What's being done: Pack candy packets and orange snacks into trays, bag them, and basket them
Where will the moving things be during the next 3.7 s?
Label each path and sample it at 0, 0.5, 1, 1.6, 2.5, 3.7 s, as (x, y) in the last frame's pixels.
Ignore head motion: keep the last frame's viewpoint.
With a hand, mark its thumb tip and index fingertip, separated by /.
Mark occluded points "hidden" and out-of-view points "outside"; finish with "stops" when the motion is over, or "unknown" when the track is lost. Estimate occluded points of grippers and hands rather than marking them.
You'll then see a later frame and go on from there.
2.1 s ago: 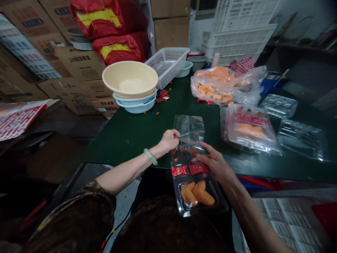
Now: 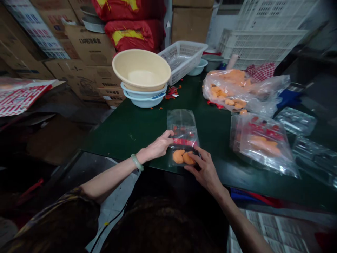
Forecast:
clear tray of orange snacks and red candy packets: (183, 145) (182, 133) (176, 130) (180, 130) (176, 131) (239, 142)
clear plastic bag: (182, 131) (182, 128) (176, 130) (180, 130) (176, 131) (240, 144)
stack of bagged snack trays: (263, 143) (263, 143) (263, 143) (263, 143) (263, 143) (238, 154)
left hand: (168, 144)/(172, 149) (166, 148)/(169, 154) (163, 145)/(160, 144) (168, 135)/(174, 135) (173, 137)/(169, 135) unknown
right hand: (187, 166)/(187, 156) (180, 150)/(181, 145) (172, 144)/(177, 144) (179, 145)/(178, 144) (186, 136)/(191, 132) (257, 142)/(243, 130)

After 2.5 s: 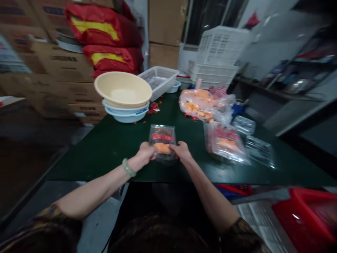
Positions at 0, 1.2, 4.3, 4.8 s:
clear tray of orange snacks and red candy packets: (163, 142) (213, 145) outside outside
clear plastic bag: (163, 142) (214, 146) outside outside
stack of bagged snack trays: (226, 143) (215, 154) outside outside
right hand: (172, 145)/(176, 142) (224, 143)/(214, 135) outside unknown

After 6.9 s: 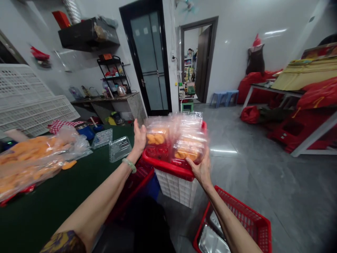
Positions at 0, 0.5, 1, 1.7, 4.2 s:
clear tray of orange snacks and red candy packets: (157, 144) (157, 143) (161, 143) (156, 141) (146, 158)
clear plastic bag: (157, 138) (157, 137) (160, 136) (156, 133) (144, 158)
stack of bagged snack trays: (159, 134) (158, 133) (161, 132) (158, 129) (153, 148)
red plastic basket of bagged trays: (176, 153) (178, 153) (179, 153) (172, 147) (172, 145)
left hand: (141, 126)/(134, 120) (136, 169)/(133, 159) outside/(87, 225) outside/(86, 223) (128, 178)/(124, 179)
right hand: (187, 158)/(206, 146) (205, 160)/(208, 150) (206, 159)/(206, 151) (195, 158)/(199, 149) (175, 117)/(175, 118)

